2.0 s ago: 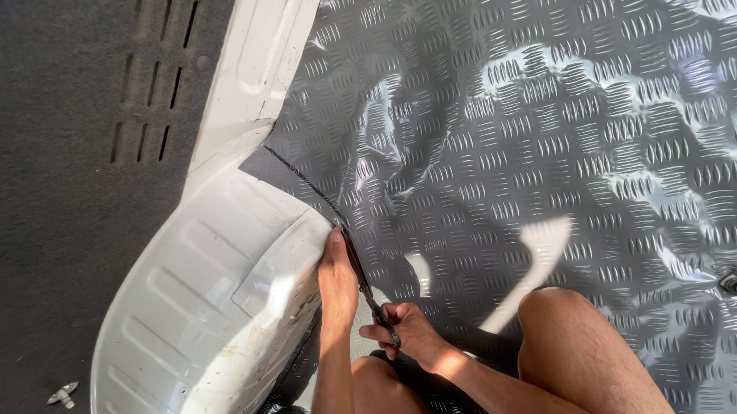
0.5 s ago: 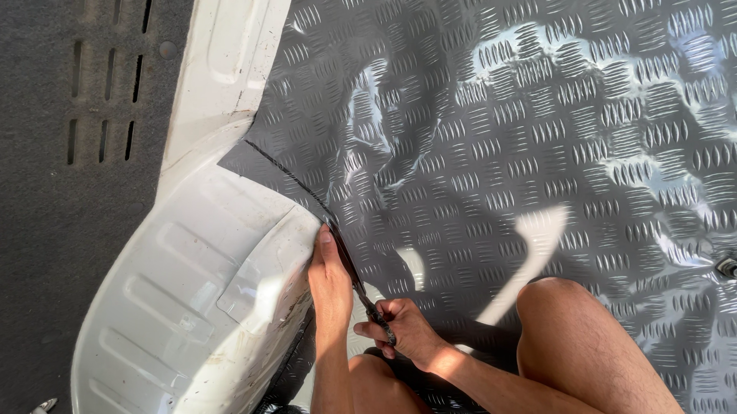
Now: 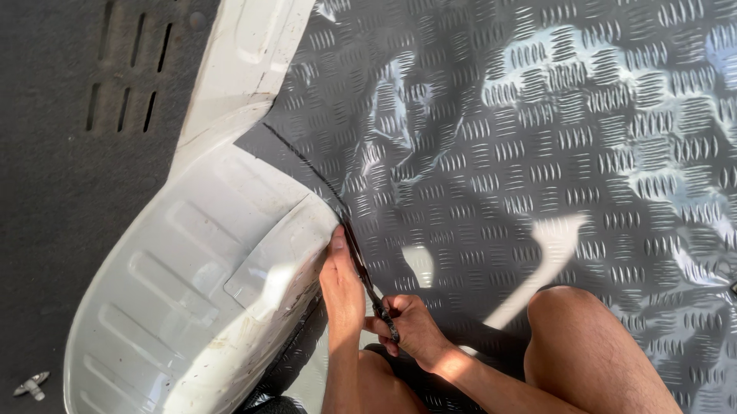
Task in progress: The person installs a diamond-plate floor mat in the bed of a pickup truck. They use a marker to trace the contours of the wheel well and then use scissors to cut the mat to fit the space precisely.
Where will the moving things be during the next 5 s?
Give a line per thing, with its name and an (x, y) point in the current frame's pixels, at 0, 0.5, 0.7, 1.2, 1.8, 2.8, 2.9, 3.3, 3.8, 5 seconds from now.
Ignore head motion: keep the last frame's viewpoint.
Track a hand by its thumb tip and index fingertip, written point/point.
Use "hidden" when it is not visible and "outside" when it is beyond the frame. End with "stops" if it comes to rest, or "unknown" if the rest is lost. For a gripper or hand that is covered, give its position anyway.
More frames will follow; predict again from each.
large black-handled scissors: (366, 279) (368, 277) (369, 274) (374, 268) (374, 258) (368, 234) (364, 228) (347, 206) (345, 212) (356, 212)
gray diamond-plate floor mat: (507, 178) (499, 179) (501, 179) (496, 178) (494, 181) (476, 173) (478, 176) (488, 164) (496, 162) (490, 164)
left hand: (336, 237)/(352, 231) (339, 242)/(345, 227) (340, 243)/(344, 230) (344, 243)/(347, 230) (346, 247)/(347, 229) (356, 238)/(343, 225) (355, 235)/(343, 226) (342, 211)/(345, 223) (343, 218)/(339, 229) (366, 228)/(343, 224)
right hand: (374, 324)/(390, 327) (381, 324)/(393, 322) (383, 322)/(393, 321) (386, 313)/(399, 312) (389, 302)/(396, 301) (398, 283)/(396, 285) (397, 285)/(393, 287) (392, 289)/(388, 292) (392, 288)/(382, 288) (396, 269)/(392, 267)

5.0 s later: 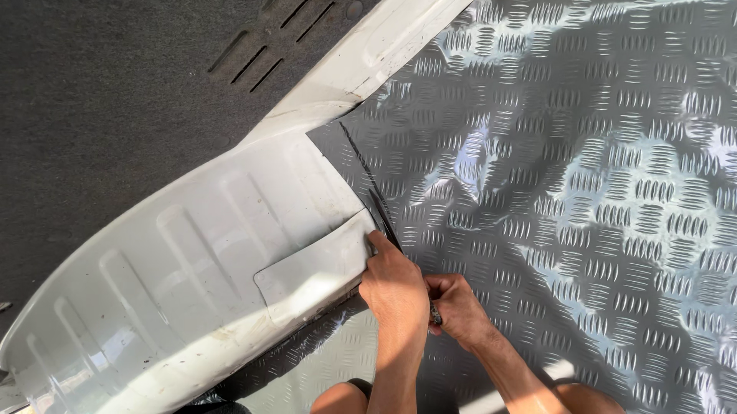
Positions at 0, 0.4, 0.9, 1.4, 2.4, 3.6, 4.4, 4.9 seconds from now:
large black-handled scissors: (394, 239) (393, 237) (392, 234) (388, 227) (371, 198) (693, 271) (677, 293) (680, 307)
gray diamond-plate floor mat: (547, 241) (549, 242) (552, 243) (552, 240) (538, 230) (562, 205) stops
left hand: (404, 260)/(382, 248) (400, 262)/(385, 252) (398, 257)/(384, 248) (397, 261)/(388, 254) (399, 295)/(393, 264) (518, 282)/(470, 240) (415, 314)/(410, 271) (413, 314)/(413, 273)
right hand: (416, 310)/(413, 307) (415, 300)/(409, 293) (413, 291)/(421, 288) (407, 278)/(413, 277) (385, 242)/(394, 243) (654, 309)/(689, 317) (632, 324)/(673, 322) (407, 224)/(401, 187)

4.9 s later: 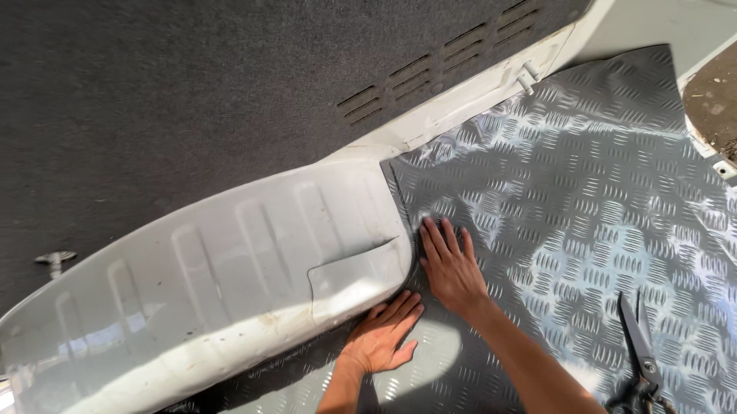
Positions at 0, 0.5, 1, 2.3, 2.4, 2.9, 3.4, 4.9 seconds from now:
gray diamond-plate floor mat: (553, 270) (553, 270) (553, 270) (553, 270) (553, 270) (553, 270) (553, 270) (557, 247)
left hand: (415, 346)/(420, 308) (413, 348)/(419, 311) (412, 349)/(418, 314) (413, 346)/(420, 312) (412, 348)/(419, 313) (412, 352)/(418, 318) (445, 339)/(436, 297) (490, 158)/(481, 129)
right hand: (427, 260)/(427, 228) (417, 215)/(408, 189) (413, 201)/(401, 175) (411, 207)/(400, 174) (409, 206)/(400, 173) (409, 209)/(403, 181) (429, 195)/(435, 165) (525, 126)/(529, 102)

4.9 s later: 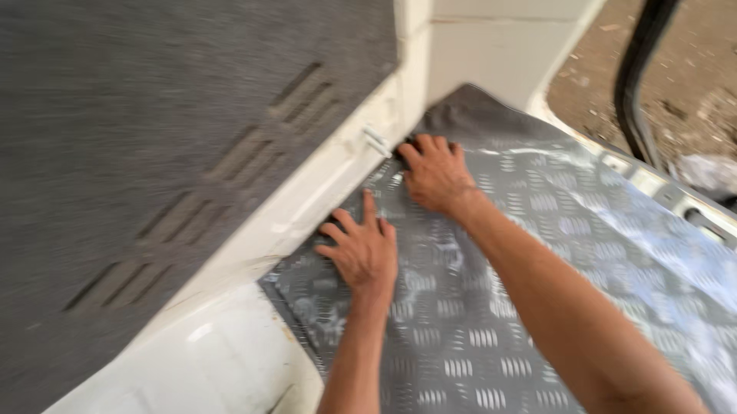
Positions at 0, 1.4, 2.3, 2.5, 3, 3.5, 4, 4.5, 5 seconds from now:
gray diamond-plate floor mat: (484, 310) (475, 286) stops
small white marking chalk: hidden (709, 413) (368, 182) (360, 192) (344, 207) (323, 228) hidden hidden hidden
left hand: (384, 220)/(363, 191) (382, 217)/(363, 185) (373, 224)/(347, 205) (371, 223)/(345, 203) (358, 251)/(324, 234) (340, 275)/(297, 262) (357, 302)/(322, 288) (362, 300)/(317, 288) (372, 302)/(322, 287)
right hand: (407, 174)/(402, 148) (676, 395)/(684, 391) (374, 185)/(376, 179) (362, 196)/(363, 190) (349, 210)/(353, 208) (328, 233)/(333, 234) (316, 247)/(320, 246) (290, 269)/(293, 266) (282, 274)/(285, 269)

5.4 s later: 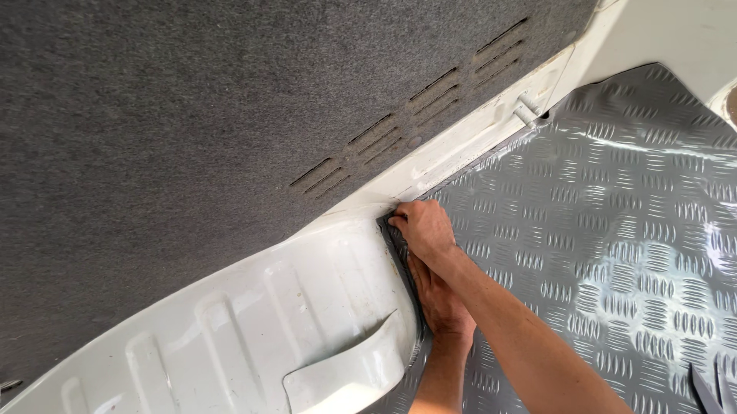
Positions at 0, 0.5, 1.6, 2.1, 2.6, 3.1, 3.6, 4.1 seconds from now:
small white marking chalk: hidden hidden hidden hidden hidden hidden (544, 128) (529, 141)
right hand: (393, 221)/(398, 217) (395, 222)/(398, 221) (394, 224)/(395, 224) (394, 236)/(403, 237) (397, 238)/(398, 237) (445, 200)/(448, 198) (544, 133)/(553, 136) (534, 142)/(548, 134)

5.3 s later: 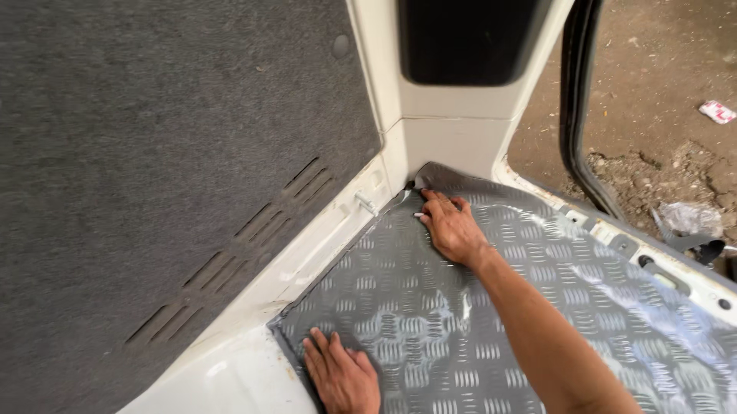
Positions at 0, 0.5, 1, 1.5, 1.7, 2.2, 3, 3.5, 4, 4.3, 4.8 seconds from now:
small white marking chalk: (419, 215) (425, 210) (424, 209) (425, 209) (426, 209) (429, 207) (479, 196) (452, 193) (464, 196) (456, 194) (439, 193)
left hand: (352, 353)/(334, 334) (413, 234)/(404, 214) (579, 265)/(612, 158) (642, 225)/(677, 151) (647, 234)/(683, 175) (422, 229)/(421, 207) (437, 215)/(430, 192) (439, 214)/(433, 193) (438, 214)/(433, 191) (440, 214)/(434, 192) (434, 213)/(419, 193)
right hand: (424, 214)/(427, 206) (427, 212)/(433, 207) (426, 213)/(433, 208) (429, 209)/(434, 202) (429, 213)/(435, 209) (430, 206)/(439, 205) (482, 199)/(489, 200) (451, 195)/(457, 197) (466, 201)/(469, 200) (454, 200)/(459, 206) (438, 198)/(444, 202)

